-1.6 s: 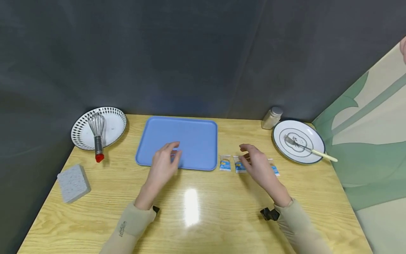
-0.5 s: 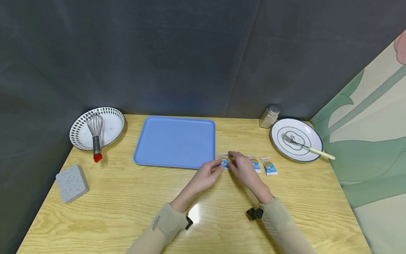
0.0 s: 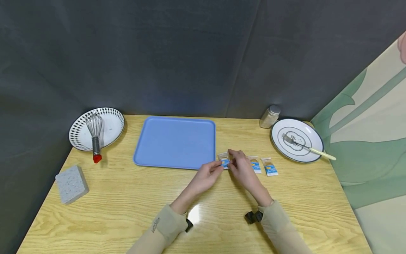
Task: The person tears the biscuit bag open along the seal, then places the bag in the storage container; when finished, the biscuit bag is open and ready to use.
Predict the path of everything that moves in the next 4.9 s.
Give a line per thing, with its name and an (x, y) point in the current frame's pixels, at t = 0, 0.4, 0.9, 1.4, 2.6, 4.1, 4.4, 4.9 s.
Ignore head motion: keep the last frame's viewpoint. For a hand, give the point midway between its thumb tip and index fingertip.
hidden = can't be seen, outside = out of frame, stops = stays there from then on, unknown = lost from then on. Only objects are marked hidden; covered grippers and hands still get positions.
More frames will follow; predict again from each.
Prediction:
small blue biscuit packet: (225, 162) (223, 160) (220, 160) (213, 162) (206, 168) (203, 168) stops
left hand: (227, 164) (223, 162) (218, 161) (215, 154) (215, 159) (212, 159) (210, 158) (209, 157)
right hand: (233, 157) (232, 155) (228, 159) (223, 162) (217, 161) (212, 160) stops

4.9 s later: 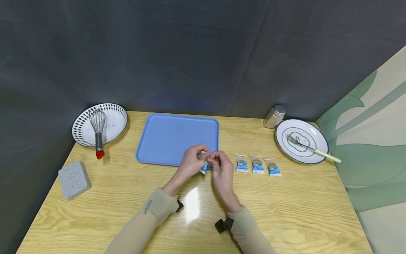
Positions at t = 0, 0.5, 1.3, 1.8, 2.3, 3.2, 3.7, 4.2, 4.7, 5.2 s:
small blue biscuit packet: (206, 165) (205, 163) (204, 163) (204, 164) (203, 164) (201, 163) (201, 161) (203, 160) (198, 157) (198, 155)
left hand: (212, 156) (213, 155) (212, 155) (212, 156) (211, 156) (210, 150) (210, 155) (213, 154) (207, 149) (205, 149)
right hand: (214, 159) (214, 159) (212, 162) (211, 164) (210, 165) (209, 159) (210, 159) (211, 160) (202, 167) (211, 151)

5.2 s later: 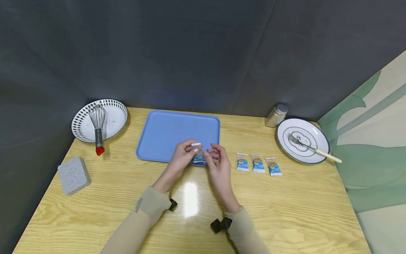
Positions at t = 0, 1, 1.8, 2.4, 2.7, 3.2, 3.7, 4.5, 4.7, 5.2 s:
small blue biscuit packet: (199, 153) (203, 156) (205, 158) stops
left hand: (206, 147) (199, 155) (200, 156) (200, 158) (201, 157) (206, 150) (230, 155) (243, 156) (242, 156) (240, 154)
right hand: (212, 149) (214, 151) (216, 153) (216, 153) (217, 153) (231, 145) (252, 150) (253, 158) (252, 157) (247, 156)

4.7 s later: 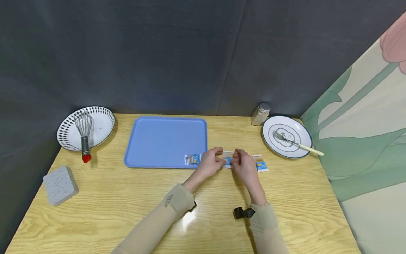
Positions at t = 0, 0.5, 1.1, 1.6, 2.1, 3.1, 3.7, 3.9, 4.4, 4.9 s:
small blue biscuit packet: (228, 159) (225, 158) (218, 159) (208, 161) (204, 161) stops
left hand: (230, 155) (228, 153) (222, 152) (217, 153) (213, 154) (211, 152) stops
right hand: (239, 155) (234, 155) (225, 158) (217, 160) (215, 156) (212, 154) stops

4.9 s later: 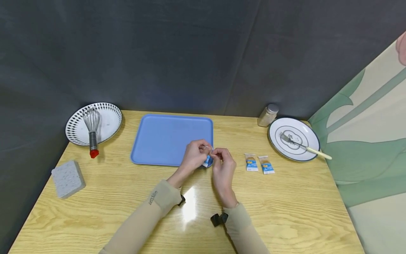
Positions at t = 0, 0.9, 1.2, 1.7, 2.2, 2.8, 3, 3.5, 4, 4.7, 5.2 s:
small blue biscuit packet: (208, 159) (208, 159) (208, 159) (208, 159) (208, 159) (207, 159) (207, 158) (202, 154) (196, 148) (199, 140) (198, 144)
left hand: (216, 149) (215, 150) (215, 150) (214, 151) (215, 151) (215, 151) (212, 149) (210, 144) (200, 140) (195, 138) (195, 144)
right hand: (217, 154) (216, 156) (216, 158) (215, 159) (214, 160) (214, 162) (209, 165) (213, 156) (214, 143) (211, 136) (210, 140)

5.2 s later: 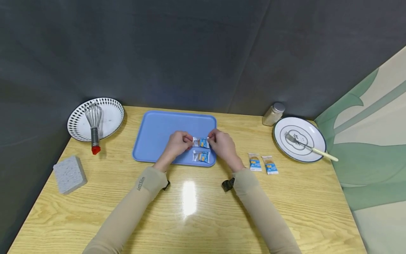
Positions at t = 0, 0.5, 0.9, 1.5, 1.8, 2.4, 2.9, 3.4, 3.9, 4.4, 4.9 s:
small blue biscuit packet: (254, 162) (254, 162) (254, 162) (254, 162) (254, 162) (254, 162) (254, 162) (253, 162) (245, 156) (235, 156) (224, 160)
left hand: (198, 142) (197, 144) (197, 144) (195, 139) (204, 134) (243, 153) (252, 159) (255, 159) (246, 153) (237, 146) (233, 149)
right hand: (213, 139) (213, 141) (213, 140) (220, 138) (237, 137) (266, 150) (264, 157) (263, 157) (256, 152) (245, 154) (234, 158)

